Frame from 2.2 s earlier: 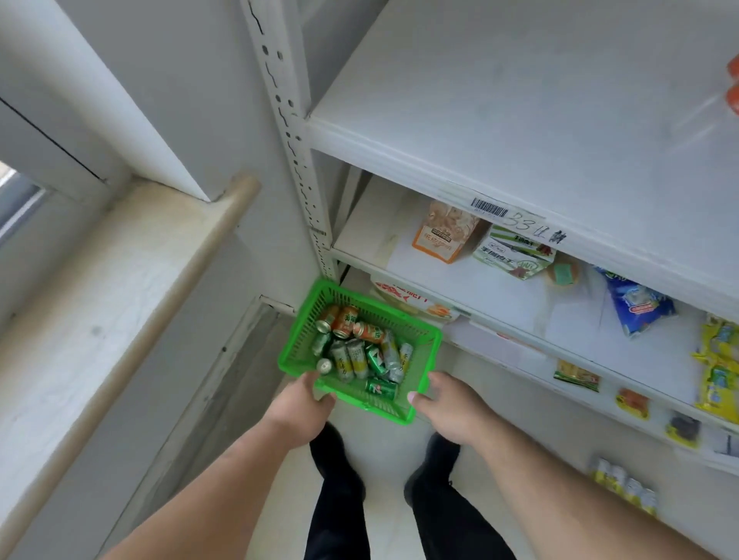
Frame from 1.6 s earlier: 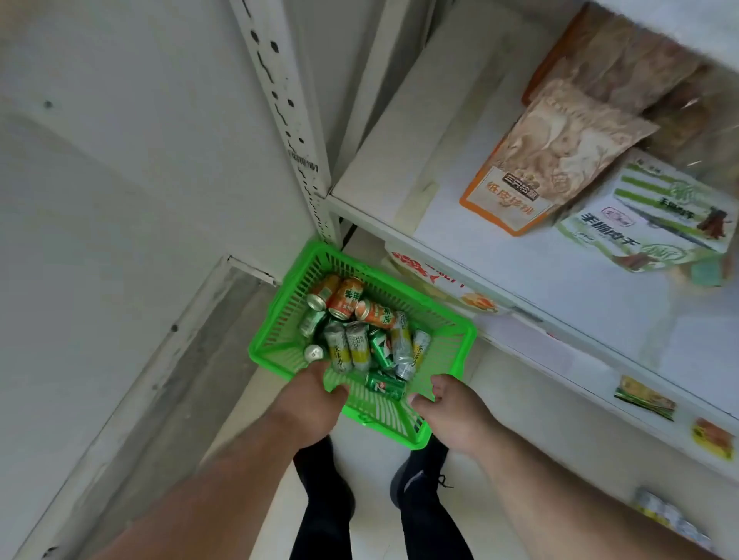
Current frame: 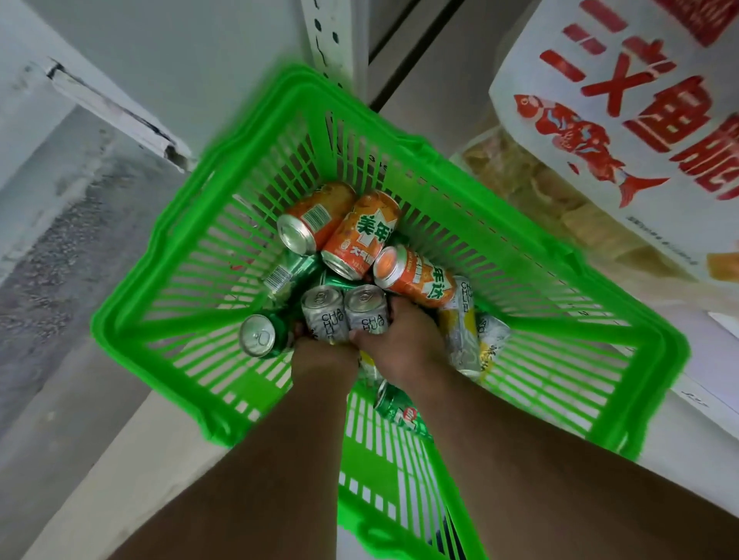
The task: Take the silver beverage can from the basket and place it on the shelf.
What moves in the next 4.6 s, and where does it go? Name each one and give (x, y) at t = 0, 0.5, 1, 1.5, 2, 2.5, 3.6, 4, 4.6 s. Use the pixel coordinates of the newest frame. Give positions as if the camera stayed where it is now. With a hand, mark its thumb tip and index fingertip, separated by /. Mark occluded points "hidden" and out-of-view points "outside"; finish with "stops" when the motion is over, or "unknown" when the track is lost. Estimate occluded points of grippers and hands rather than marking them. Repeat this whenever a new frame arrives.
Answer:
silver and yellow can: (326, 316) (341, 321) hidden hidden hidden hidden hidden hidden hidden
silver and yellow can: (367, 314) (398, 337) hidden hidden hidden hidden hidden hidden hidden
left hand: (348, 342)/(320, 338) (379, 360)/(338, 345) unknown
right hand: (344, 332)/(371, 309) (377, 350)/(396, 325) unknown

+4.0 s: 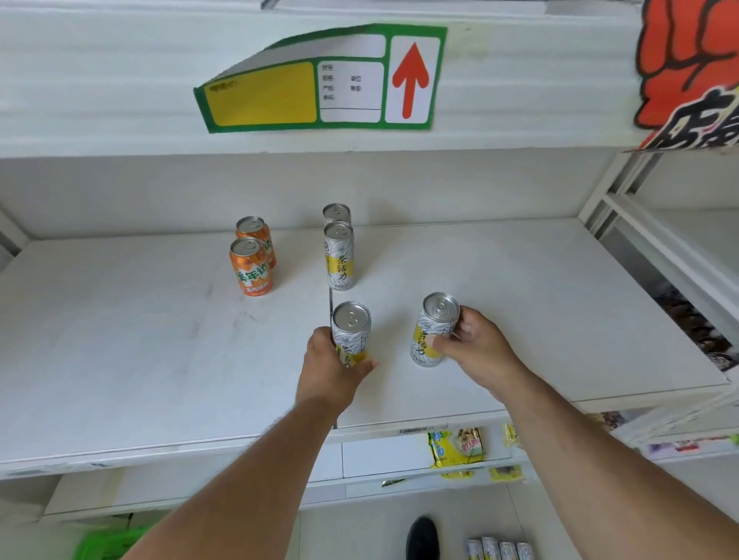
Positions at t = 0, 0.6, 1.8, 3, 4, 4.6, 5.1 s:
silver and yellow can: (351, 335) (351, 340) (344, 283) (341, 268) stops
silver and yellow can: (433, 329) (437, 326) (437, 326) (437, 326) (352, 332) (350, 329) (345, 304)
left hand: (378, 360)/(342, 339) (320, 368)/(316, 353) (333, 300)/(344, 288) (347, 341)/(348, 328) (335, 360)/(354, 338) (334, 359)/(349, 332) (331, 329)/(344, 309)
right hand: (435, 345)/(434, 321) (371, 381)/(366, 365) (358, 291)/(344, 297) (385, 346)/(374, 341) (372, 342)/(352, 347) (367, 338)/(347, 336) (360, 310)/(343, 314)

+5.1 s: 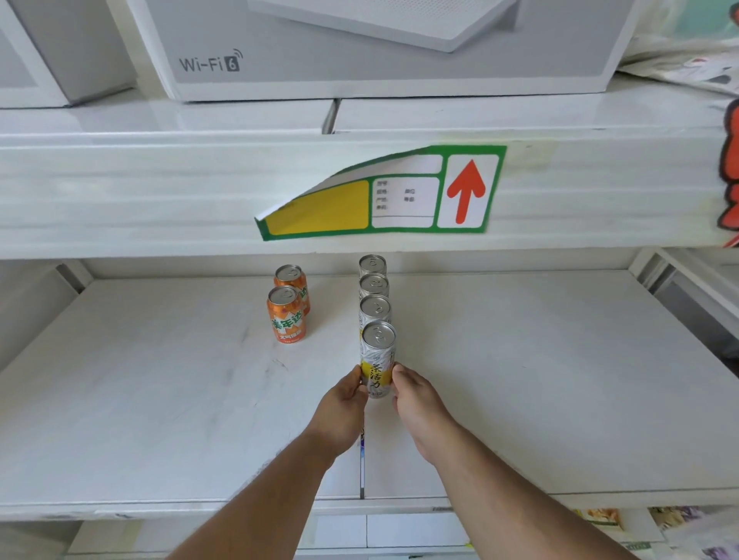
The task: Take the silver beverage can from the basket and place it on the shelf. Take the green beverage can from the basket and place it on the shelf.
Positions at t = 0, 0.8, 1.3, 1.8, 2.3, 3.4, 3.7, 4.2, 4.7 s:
left hand: (362, 387)/(376, 365) (314, 415)/(308, 389) outside/(153, 549) outside outside outside outside outside outside
right hand: (393, 367)/(375, 369) (386, 401)/(382, 429) outside/(226, 522) outside outside outside outside outside outside

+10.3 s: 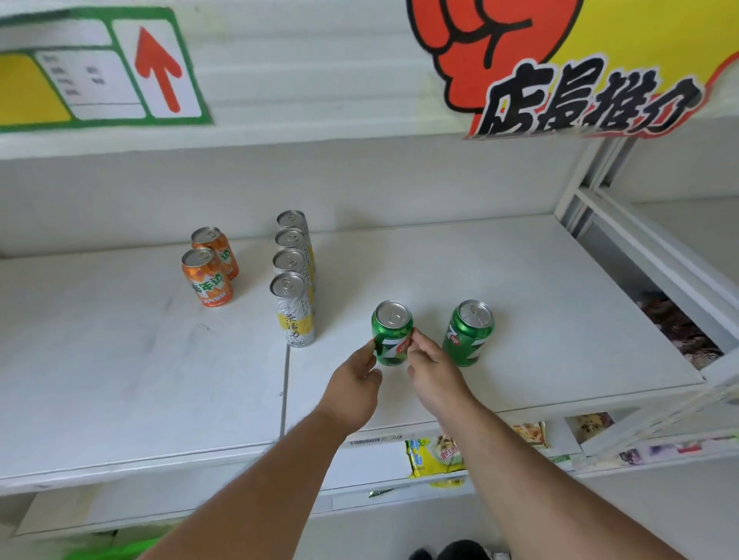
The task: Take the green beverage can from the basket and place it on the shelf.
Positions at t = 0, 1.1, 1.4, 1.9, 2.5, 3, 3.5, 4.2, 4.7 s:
green 7-Up can: (393, 333) (379, 253) stops
green 7-Up can: (468, 333) (468, 333) (468, 333) (468, 333) (454, 333) (401, 338) (400, 336) (388, 286) (385, 274)
left hand: (373, 373)/(380, 340) (373, 282)/(382, 255) (382, 294)/(378, 273) (427, 341)/(420, 321) (437, 347)/(449, 331) (383, 358)/(387, 337) (381, 366)/(383, 340) (377, 300)/(375, 282) (374, 286)/(380, 268)
right hand: (412, 352)/(393, 343) (394, 262)/(382, 269) (393, 273)/(382, 266) (478, 364)/(466, 361) (478, 338)/(458, 334) (427, 343)/(410, 352) (425, 348)/(413, 358) (408, 288)/(399, 300) (406, 275)/(396, 283)

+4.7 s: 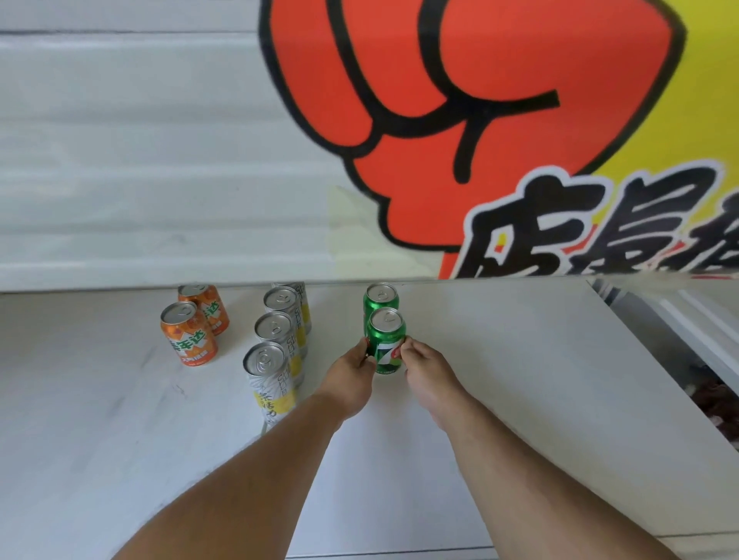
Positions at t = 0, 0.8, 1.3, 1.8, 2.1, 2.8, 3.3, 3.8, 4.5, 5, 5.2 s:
left hand: (370, 358)/(380, 335) (294, 496)/(288, 453) outside outside outside outside outside outside outside outside outside
right hand: (408, 347)/(395, 357) (332, 476)/(354, 440) outside outside outside outside outside outside outside outside outside

